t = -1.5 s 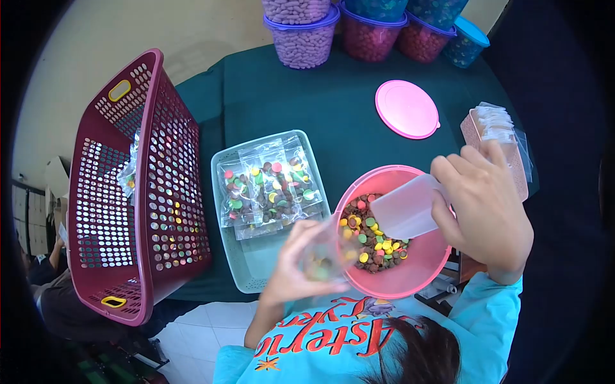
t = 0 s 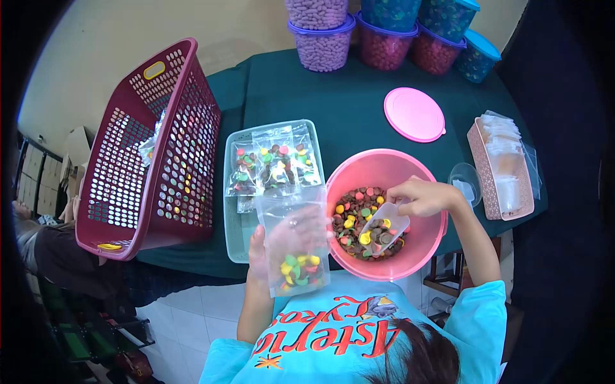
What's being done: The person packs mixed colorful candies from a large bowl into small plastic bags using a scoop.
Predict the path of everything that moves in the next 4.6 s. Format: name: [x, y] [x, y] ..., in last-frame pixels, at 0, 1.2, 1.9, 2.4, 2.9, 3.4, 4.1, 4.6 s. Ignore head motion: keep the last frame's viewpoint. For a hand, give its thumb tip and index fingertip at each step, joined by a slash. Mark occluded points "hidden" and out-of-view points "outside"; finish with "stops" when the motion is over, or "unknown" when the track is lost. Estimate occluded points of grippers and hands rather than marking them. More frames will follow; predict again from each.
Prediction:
translucent plastic scoop: [384, 227] [405, 168] [389, 219] [383, 220] [377, 221] [371, 222] stops
clear zip bag with candies: [294, 242] [362, 237] [312, 229] [368, 256] [301, 262] [230, 270] [225, 268] [276, 298]
left hand: [253, 225]/[314, 210] [355, 195]/[395, 200] [262, 208]/[307, 194] [333, 253]/[341, 229] [254, 258]/[258, 248] [195, 256]/[203, 254] [202, 244]/[204, 244] [262, 280]/[262, 277]
right hand: [403, 214]/[394, 210] [431, 127]/[423, 126] [403, 195]/[400, 184] [384, 231]/[364, 223] [307, 246]/[303, 244] [220, 247]/[218, 244] [213, 245]/[213, 245] [267, 282]/[273, 283]

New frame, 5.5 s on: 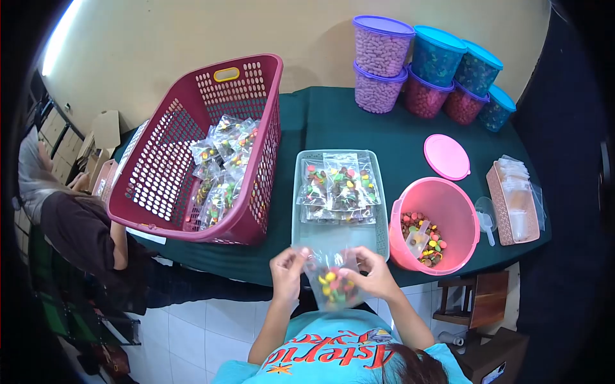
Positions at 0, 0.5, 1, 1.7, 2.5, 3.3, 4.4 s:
clear zip bag with candies: [332, 274] [314, 233] [323, 241] stops
empty clear zip bag: hidden hidden hidden [524, 217] [527, 215] [419, 206] [323, 205]
left hand: [309, 254]/[314, 254] [285, 234]/[285, 224] [302, 229]/[307, 225] [393, 193]/[393, 190] [425, 215]/[424, 211] [394, 263]/[393, 232] [318, 213]/[352, 211]
right hand: [346, 267]/[346, 258] [320, 235]/[328, 226] [345, 260]/[356, 241] [517, 220]/[520, 220] [525, 219]/[525, 217] [396, 255]/[399, 251] [348, 241]/[343, 233]

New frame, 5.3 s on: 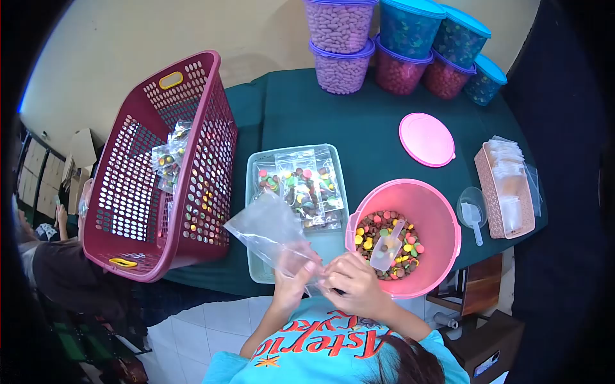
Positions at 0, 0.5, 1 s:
empty clear zip bag: [277, 240] [299, 252] [254, 237]
left hand: [313, 264]/[305, 245] [311, 293]/[301, 263] [277, 282]/[282, 250]
right hand: [325, 285]/[330, 283] [264, 269]/[302, 212] [369, 220]/[366, 210]

